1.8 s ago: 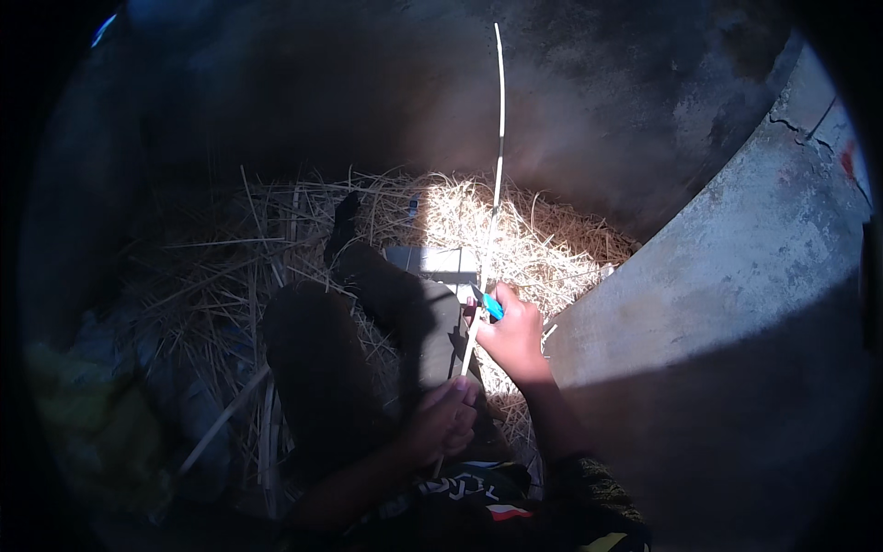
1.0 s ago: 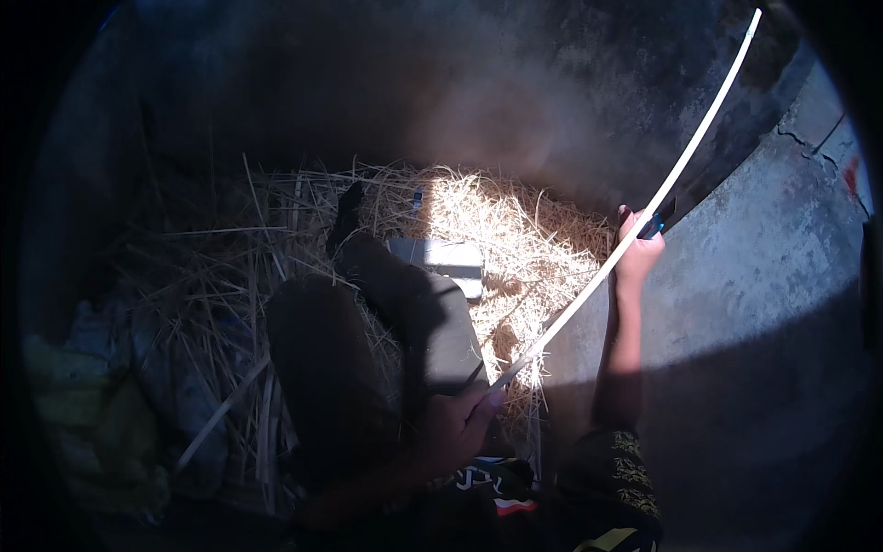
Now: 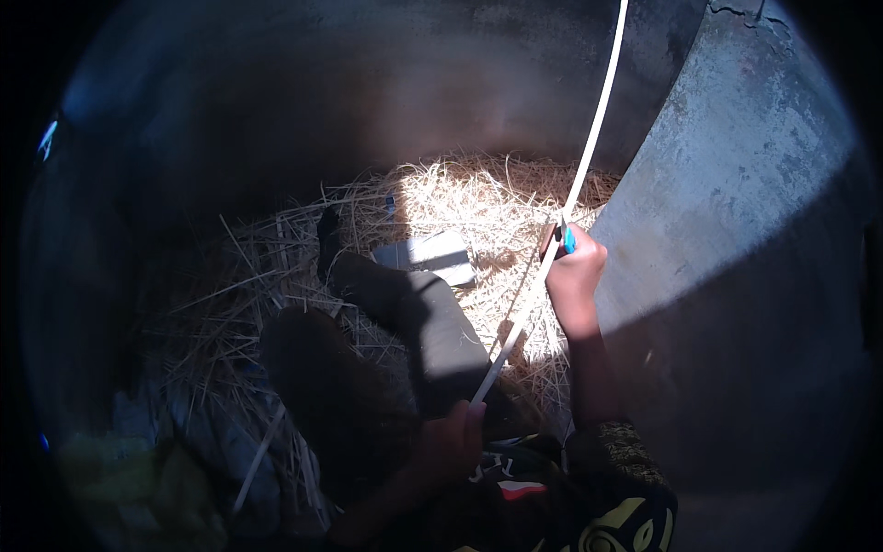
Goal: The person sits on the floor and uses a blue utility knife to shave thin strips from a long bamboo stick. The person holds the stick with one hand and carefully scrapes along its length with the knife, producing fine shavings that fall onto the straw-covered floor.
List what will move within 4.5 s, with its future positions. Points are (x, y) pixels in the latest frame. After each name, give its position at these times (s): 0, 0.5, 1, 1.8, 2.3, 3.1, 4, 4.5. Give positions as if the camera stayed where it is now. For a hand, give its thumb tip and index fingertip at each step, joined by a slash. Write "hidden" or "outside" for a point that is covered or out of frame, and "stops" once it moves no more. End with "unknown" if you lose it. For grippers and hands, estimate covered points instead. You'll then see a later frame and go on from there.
long bamboo stick: (570, 207) (570, 217) (565, 272) (516, 259) (527, 269) (535, 228) (423, 193) (375, 215)
blue utility knife: (567, 239) (544, 291) (610, 207) (557, 201) (557, 219) (563, 241) (451, 216) (424, 229)
left hand: (479, 407)/(471, 421) (476, 402)/(463, 412) (455, 433)/(444, 449) (436, 428)/(429, 438) (439, 437)/(428, 446) (434, 435)/(444, 445) (410, 253)/(425, 242) (374, 259)/(382, 247)
right hand: (554, 237)/(556, 248) (540, 284)/(546, 290) (605, 217)/(605, 218) (558, 220)/(561, 223) (554, 234)/(558, 237) (538, 219)/(521, 229) (419, 205)/(399, 216) (385, 236)/(381, 237)

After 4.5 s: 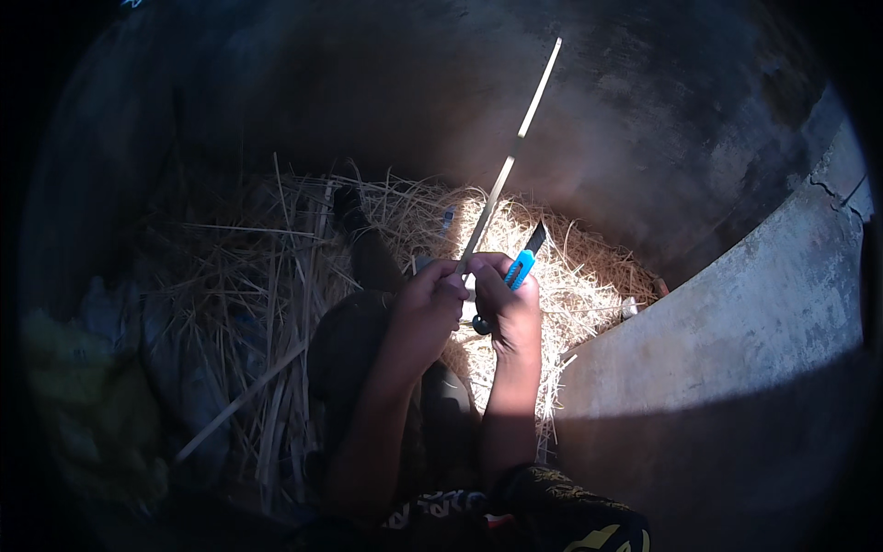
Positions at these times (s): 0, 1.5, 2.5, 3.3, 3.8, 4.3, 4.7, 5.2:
long bamboo stick: (475, 237) (451, 233) (535, 231) (629, 263) (610, 306) (642, 315) (649, 339) (648, 341)
blue utility knife: (517, 272) (469, 256) (561, 215) (678, 208) (697, 215) (750, 238) (760, 241) (745, 252)
left hand: (458, 280)/(466, 270) (440, 264)/(449, 275) (487, 296)/(491, 326) (527, 376)/(524, 391) (416, 495)/(404, 522) (440, 497)/(424, 524) (434, 489)/(415, 511) (425, 483)/(407, 500)
right hand: (477, 262)/(471, 261) (472, 268)/(470, 250) (555, 232)/(560, 209) (678, 215)/(674, 203) (698, 221)/(699, 204) (766, 219)/(754, 213) (754, 211)/(750, 220) (756, 219)/(751, 217)

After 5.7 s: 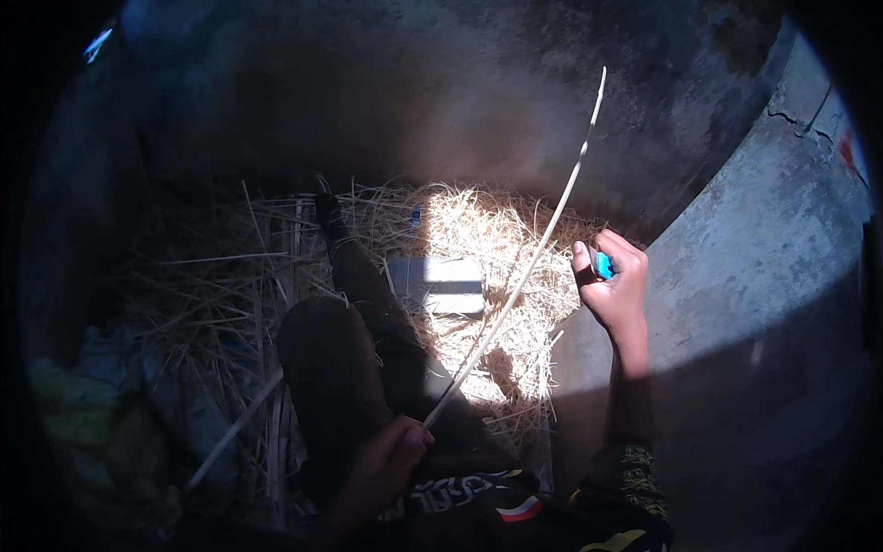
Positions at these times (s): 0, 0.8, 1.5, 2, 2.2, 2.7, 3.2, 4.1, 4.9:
long bamboo stick: (535, 262) (462, 220) (465, 236) (481, 240) (482, 231) (530, 232) (500, 229) (467, 241) (511, 243)
blue utility knife: (603, 265) (431, 376) (465, 285) (510, 173) (511, 146) (568, 91) (520, 203) (468, 299) (549, 137)
left hand: (418, 431)/(428, 444) (416, 405)/(422, 422) (422, 410)/(429, 428) (430, 418)/(432, 436) (428, 420)/(433, 438) (442, 438)/(442, 454) (431, 426)/(435, 445) (424, 420)/(428, 432) (436, 432)/(436, 440)
right hand: (579, 257)/(602, 266) (426, 354)/(435, 357) (460, 294)/(461, 292) (503, 184)/(507, 183) (505, 153)/(511, 153) (566, 96)/(575, 101) (527, 209)/(531, 205) (457, 300)/(460, 302) (544, 144)/(549, 150)

